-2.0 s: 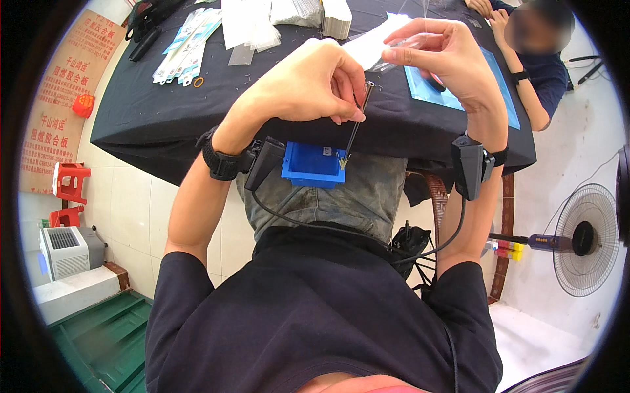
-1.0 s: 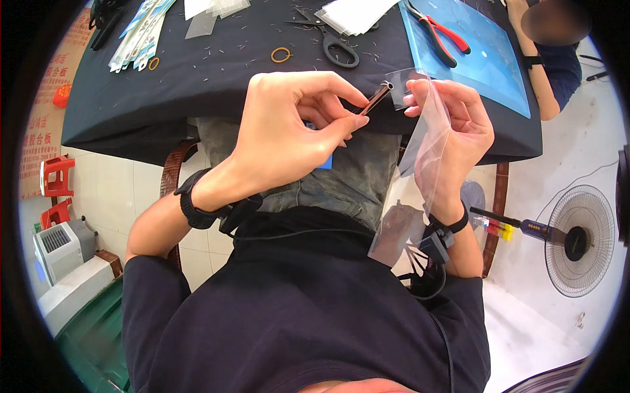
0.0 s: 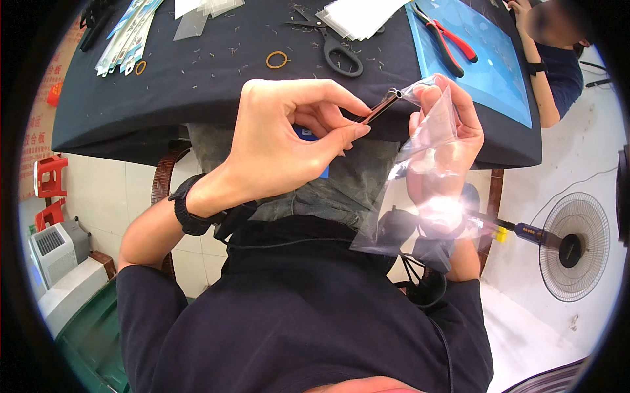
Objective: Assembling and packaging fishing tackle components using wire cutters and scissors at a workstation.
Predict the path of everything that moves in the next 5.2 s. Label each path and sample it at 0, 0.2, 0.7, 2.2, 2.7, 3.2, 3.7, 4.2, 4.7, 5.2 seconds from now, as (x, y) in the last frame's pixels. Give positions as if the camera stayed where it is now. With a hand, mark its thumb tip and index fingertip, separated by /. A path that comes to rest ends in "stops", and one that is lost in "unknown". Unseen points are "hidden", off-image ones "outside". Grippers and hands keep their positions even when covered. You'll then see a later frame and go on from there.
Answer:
clear plastic sleeve: (418, 172) (378, 151) (371, 148) (458, 194) (487, 182) (475, 178) (341, 194) (406, 119) (381, 103) (353, 124)
thin metal tube rod: (376, 112) (376, 111) (375, 110) (368, 115) (368, 119) (369, 118) (370, 123) (367, 137) (359, 125) (345, 121)
left hand: (355, 129)/(360, 111) (356, 132)/(360, 109) (360, 137)/(361, 109) (349, 131)/(353, 111) (351, 132)/(358, 111) (352, 132)/(358, 111) (347, 137)/(356, 117) (334, 139)/(344, 126) (326, 135)/(351, 88) (343, 114)/(356, 94)
right hand: (424, 95)/(432, 72) (429, 94)/(433, 75) (426, 97)/(431, 82) (398, 102)/(420, 82) (406, 100)/(421, 82) (398, 100)/(414, 73) (389, 110)/(394, 77) (368, 126)/(371, 110) (338, 151)/(335, 140) (319, 160)/(319, 152)

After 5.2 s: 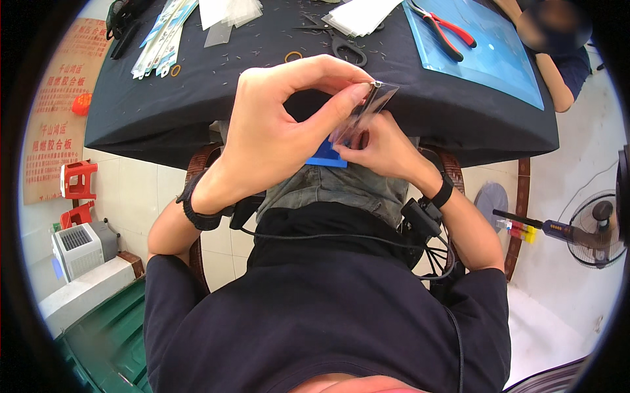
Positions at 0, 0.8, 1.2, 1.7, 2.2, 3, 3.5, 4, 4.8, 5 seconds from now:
clear plastic sleeve: (366, 110) (311, 47) (287, 0) (255, 46) (229, 16) (235, 2) hidden hidden hidden hidden
thin metal tube rod: (361, 111) (354, 91) stops
left hand: (351, 95)/(360, 78) (264, 1)/outside unknown
right hand: (340, 149)/(340, 142) (370, 102)/(384, 67) (338, 17)/outside (233, 43)/(233, 27) (238, 4)/(229, 16) (269, 190)/(272, 193) (273, 225)/(272, 222) (272, 244)/(282, 237) (266, 236)/(274, 228) (272, 242)/(280, 227)

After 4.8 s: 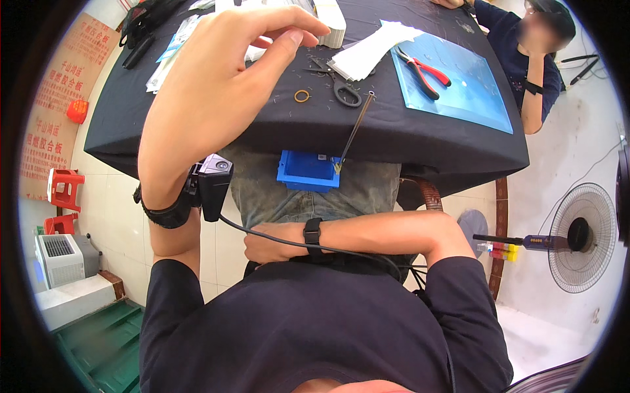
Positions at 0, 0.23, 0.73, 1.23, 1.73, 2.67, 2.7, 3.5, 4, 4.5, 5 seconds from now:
small fishing hook with line: hidden hidden hidden hidden hidden hidden hidden (385, 25) (399, 22) (421, 14) (424, 3)
left hand: (305, 33)/(323, 31) (298, 25)/(316, 25) outside outside outside (411, 175)/(441, 155) (409, 169)/(442, 148) (364, 45)/(370, 24) outside (303, 7)/outside (348, 77)/outside
right hand: (259, 261)/(267, 254) (267, 265)/(274, 252) (317, 145)/(311, 145) (447, 35)/(443, 33) (427, 51)/(433, 54) (434, 52)/(439, 55) (435, 50)/(440, 55) (391, 40)/(386, 41) (396, 31)/(399, 33) (424, 22)/(433, 21) (426, 14)/(437, 11)

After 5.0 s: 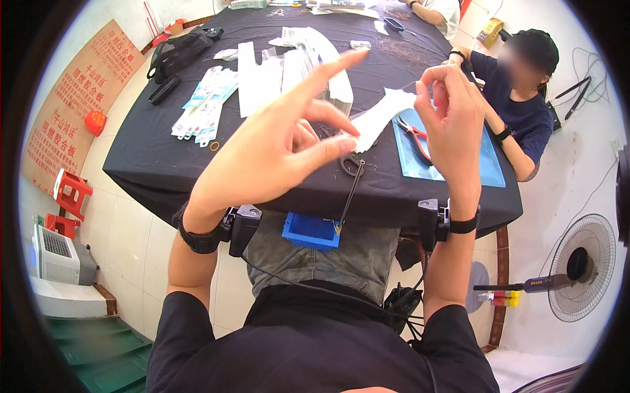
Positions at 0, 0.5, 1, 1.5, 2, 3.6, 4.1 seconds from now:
small fishing hook with line: (415, 84) (400, 87) (380, 99) (365, 110) (367, 101) (341, 74) (338, 69)
left hand: (348, 157)/(356, 68) (346, 198)/(373, 165) (351, 128)/(359, 14) (349, 112)/(374, 69) (344, 104)/(363, 98) (330, 81)/(331, 74) (324, 74)/(330, 68)
right hand: (418, 90)/(427, 87) (404, 92)/(412, 89) (387, 105)/(395, 100) (376, 115)/(385, 106) (372, 112)/(381, 103) (370, 148)/(375, 136) (411, 148)/(425, 144)

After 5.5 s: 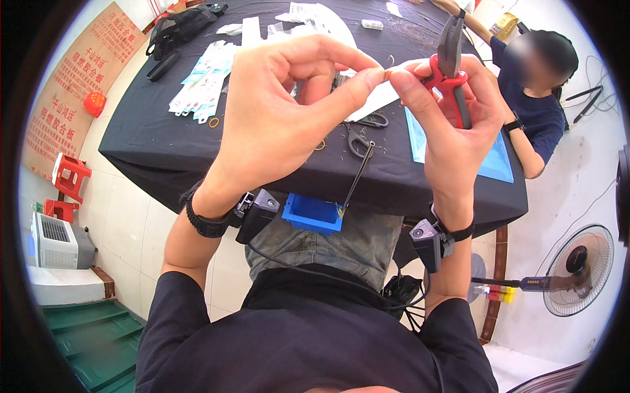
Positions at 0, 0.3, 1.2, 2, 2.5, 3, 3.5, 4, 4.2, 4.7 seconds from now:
red and black pliers: (449, 75) (446, 74) (456, 73) (429, 93) (423, 98) (421, 99) (431, 87) (437, 82) (432, 81) (422, 78)
small fishing hook with line: (389, 65) (387, 68) (396, 69) (397, 97) (398, 103) (395, 96) (417, 59) (426, 53) (418, 52) (408, 52)
left hand: (371, 83)/(367, 73) (369, 79)/(366, 71) (377, 81)/(376, 74) (383, 95)/(380, 89) (382, 98)/(382, 94) (381, 94)/(380, 88) (378, 89)/(397, 82) (380, 107)/(405, 91) (372, 113)/(402, 91) (374, 119)/(405, 97)
right hand: (394, 82)/(418, 62) (393, 83)/(417, 60) (401, 81)/(420, 58) (402, 76)/(425, 79) (393, 80)/(412, 85) (407, 90)/(415, 86) (414, 83)/(428, 72) (421, 83)/(435, 70) (421, 85)/(431, 69) (414, 84)/(423, 66)

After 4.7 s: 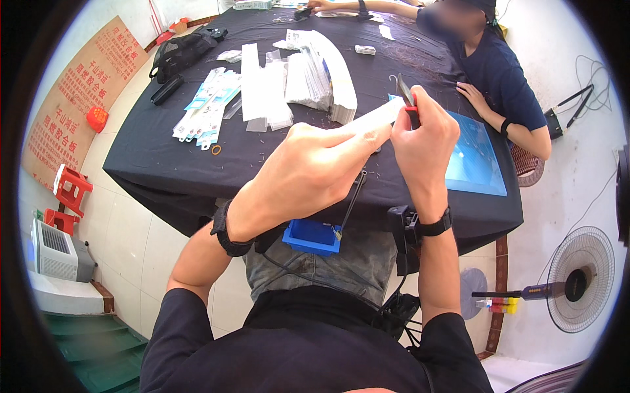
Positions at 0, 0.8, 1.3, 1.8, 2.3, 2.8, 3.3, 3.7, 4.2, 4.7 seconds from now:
red and black pliers: (409, 104) (402, 103) (404, 101) (409, 102) (422, 96) (398, 106) (410, 99) (422, 97) (410, 108) (408, 109)
small fishing hook with line: (394, 82) (386, 83) (390, 81) (341, 83) (349, 86) (358, 98) (368, 101) (371, 107) (367, 109) (364, 110)
left hand: (363, 148)/(391, 126) (361, 154)/(389, 137) (355, 119)/(372, 109) (329, 80)/(343, 86) (338, 85)/(354, 90) (349, 92)/(360, 90) (352, 102)/(354, 94) (355, 108)/(355, 103) (357, 109)/(354, 107) unknown
right hand: (402, 110)/(409, 93) (397, 111)/(402, 99) (396, 108)/(402, 107) (372, 115)/(407, 130) (385, 100)/(396, 115) (347, 117)/(351, 109) (371, 107)/(368, 110) (382, 102)/(382, 102) (372, 117)/(373, 112) (368, 116)/(372, 112)

